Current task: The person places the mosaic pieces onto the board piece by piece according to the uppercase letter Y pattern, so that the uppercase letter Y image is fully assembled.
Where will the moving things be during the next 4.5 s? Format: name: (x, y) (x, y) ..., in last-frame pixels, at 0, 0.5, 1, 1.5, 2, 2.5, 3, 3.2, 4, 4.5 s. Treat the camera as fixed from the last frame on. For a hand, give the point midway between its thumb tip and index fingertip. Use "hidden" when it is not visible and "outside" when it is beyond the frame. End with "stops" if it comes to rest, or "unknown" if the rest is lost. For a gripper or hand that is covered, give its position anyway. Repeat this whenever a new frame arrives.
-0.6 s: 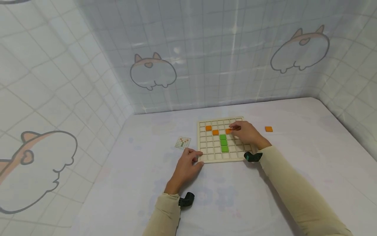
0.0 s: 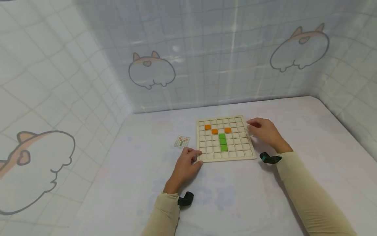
orange square mosaic tile: (268, 128) (268, 128) (268, 128) (267, 129) (268, 128) (267, 126) (265, 125) (264, 124) (257, 125) (249, 127)
right hand: (244, 125) (266, 121) (266, 126) (264, 129) (265, 127) (265, 124) (262, 122) (260, 122) (253, 124) (245, 126)

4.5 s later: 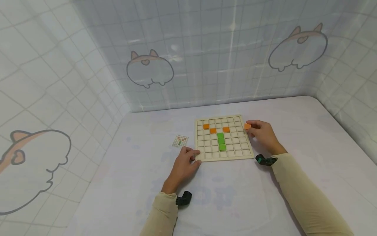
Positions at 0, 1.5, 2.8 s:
orange square mosaic tile: (247, 127) (232, 123) (231, 123)
right hand: (244, 126) (227, 121) (228, 122)

